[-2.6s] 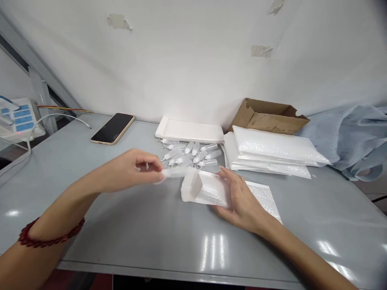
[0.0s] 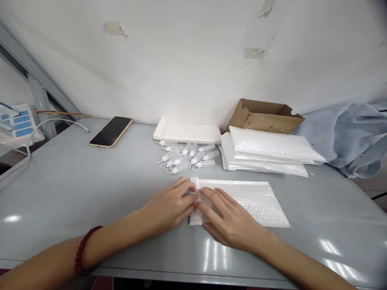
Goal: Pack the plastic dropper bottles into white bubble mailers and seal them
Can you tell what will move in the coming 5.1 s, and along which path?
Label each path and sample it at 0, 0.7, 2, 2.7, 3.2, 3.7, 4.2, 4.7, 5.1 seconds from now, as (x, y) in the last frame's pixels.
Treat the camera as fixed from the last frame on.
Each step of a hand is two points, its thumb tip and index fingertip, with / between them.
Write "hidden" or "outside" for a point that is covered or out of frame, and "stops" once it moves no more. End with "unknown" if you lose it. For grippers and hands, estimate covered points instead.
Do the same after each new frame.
white bubble mailer: (238, 203) (240, 199) (287, 138) (289, 151) (296, 152) (285, 142) (284, 142) (274, 147) (273, 152)
white bubble mailer: (266, 168) (266, 168) (266, 168) (266, 168) (266, 168) (278, 172) (275, 168) (279, 191) (277, 188)
left hand: (195, 203)/(198, 202) (198, 214)/(203, 200) (248, 127)/(241, 140) (183, 139)/(182, 138) (181, 137)/(183, 138) (239, 176)/(240, 168) (255, 174)/(264, 163) (270, 200)/(280, 186) (273, 206)/(282, 183)
right hand: (204, 218)/(198, 203) (212, 215)/(202, 207) (245, 185)/(243, 181) (234, 170)/(244, 158) (268, 161)/(246, 152) (251, 158)/(254, 140) (272, 156)/(270, 137) (272, 155)/(264, 143) (261, 165)/(263, 144)

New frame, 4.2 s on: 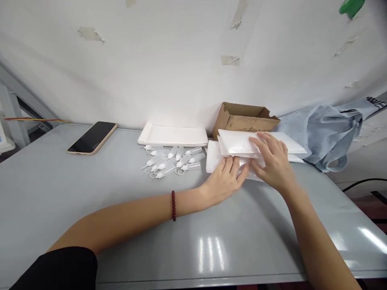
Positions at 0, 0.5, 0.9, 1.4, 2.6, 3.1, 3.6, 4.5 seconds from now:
white bubble mailer: (261, 143) (254, 147) (253, 153) (252, 156) (248, 161) stops
white bubble mailer: (253, 168) (256, 190) (256, 187) (257, 192) stops
white bubble mailer: (174, 135) (174, 135) (174, 135) (174, 135) (178, 175) (197, 176) (213, 195) (212, 204)
left hand: (237, 174)/(245, 164) (251, 199)/(260, 184) (255, 204)/(262, 182) (183, 149)/(184, 146) (177, 191)/(186, 183) (154, 161)/(154, 148) (186, 209)/(189, 201) (158, 168)/(154, 165)
right hand: (252, 157)/(249, 139) (252, 155)/(244, 145) (243, 166)/(244, 145) (245, 167)/(244, 146) (209, 192)/(202, 177) (224, 184)/(208, 165) (204, 211)/(193, 178) (211, 211)/(200, 182)

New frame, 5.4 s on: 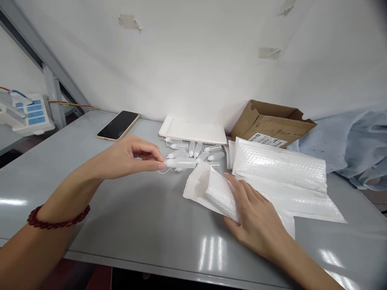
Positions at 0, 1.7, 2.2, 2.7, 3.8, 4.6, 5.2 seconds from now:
white bubble mailer: (237, 201) (228, 216) (229, 218) (230, 214) (226, 215) (221, 216) (225, 218)
left hand: (166, 168)/(160, 172) (188, 197)/(189, 208) (174, 158)/(177, 161) (171, 164)/(165, 165) (188, 191)/(189, 199) (183, 190)/(169, 192) unknown
right hand: (231, 210)/(225, 176) (217, 223)/(219, 184) (219, 224)/(221, 183) (220, 221)/(222, 181) (218, 222)/(226, 181) (200, 236)/(206, 199) (197, 245)/(190, 205)

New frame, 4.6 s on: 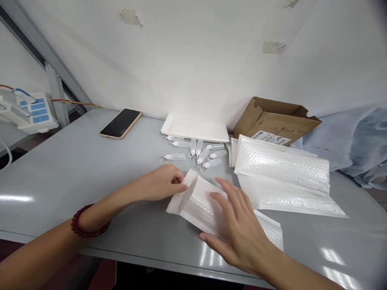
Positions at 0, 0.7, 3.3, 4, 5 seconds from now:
white bubble mailer: (224, 213) (228, 215) (329, 192) (298, 187) (302, 189)
right hand: (203, 233)/(209, 196) (199, 241)/(192, 202) unknown

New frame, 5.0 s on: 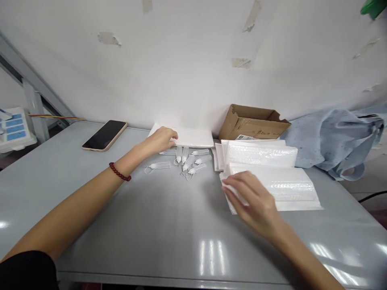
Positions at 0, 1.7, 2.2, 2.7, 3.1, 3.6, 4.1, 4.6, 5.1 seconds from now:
white bubble mailer: (183, 136) (172, 185) (174, 221) (196, 221) (201, 222) (201, 219) (201, 222) (201, 223) (207, 232)
plastic dropper bottle: (160, 165) (160, 165) (160, 165) (160, 165) (160, 165) (161, 168) (165, 195) hidden hidden
left hand: (174, 142)/(177, 140) (144, 155)/(142, 162) (149, 198)/(157, 198) (177, 209)/(178, 202) (176, 201)/(174, 193) (153, 171)/(152, 170) (163, 197)/(169, 200) (169, 198)/(179, 210) (185, 180)/(195, 182)
right hand: (230, 188)/(223, 185) (213, 217)/(199, 203) (182, 273)/(187, 202) (200, 237)/(192, 196) (199, 232)/(194, 192) (201, 224)/(198, 190) (200, 226)/(195, 191) (203, 230)/(197, 193) (206, 237)/(194, 200)

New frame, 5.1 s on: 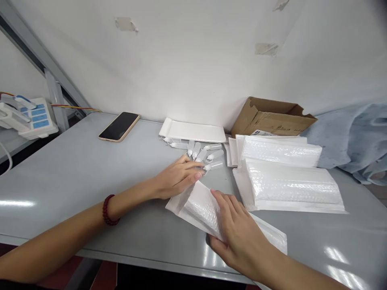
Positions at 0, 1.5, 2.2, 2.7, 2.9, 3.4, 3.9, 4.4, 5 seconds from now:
white bubble mailer: (227, 226) (228, 222) (225, 218) (225, 217) (225, 217) (231, 222) stops
plastic dropper bottle: (179, 145) (179, 145) (180, 146) (174, 160) (174, 185) hidden hidden hidden hidden
left hand: (200, 173)/(208, 176) (184, 206)/(180, 215) (172, 151)/(179, 146) (170, 163)/(170, 163) (167, 187)/(174, 188) (194, 202)/(191, 217) (186, 203)/(189, 214) (194, 216)/(186, 222) (192, 213)/(185, 218)
right hand: (219, 230)/(209, 193) (215, 227)/(211, 188) (217, 223)/(214, 186) (218, 223)/(215, 187) (217, 223)/(213, 187) stops

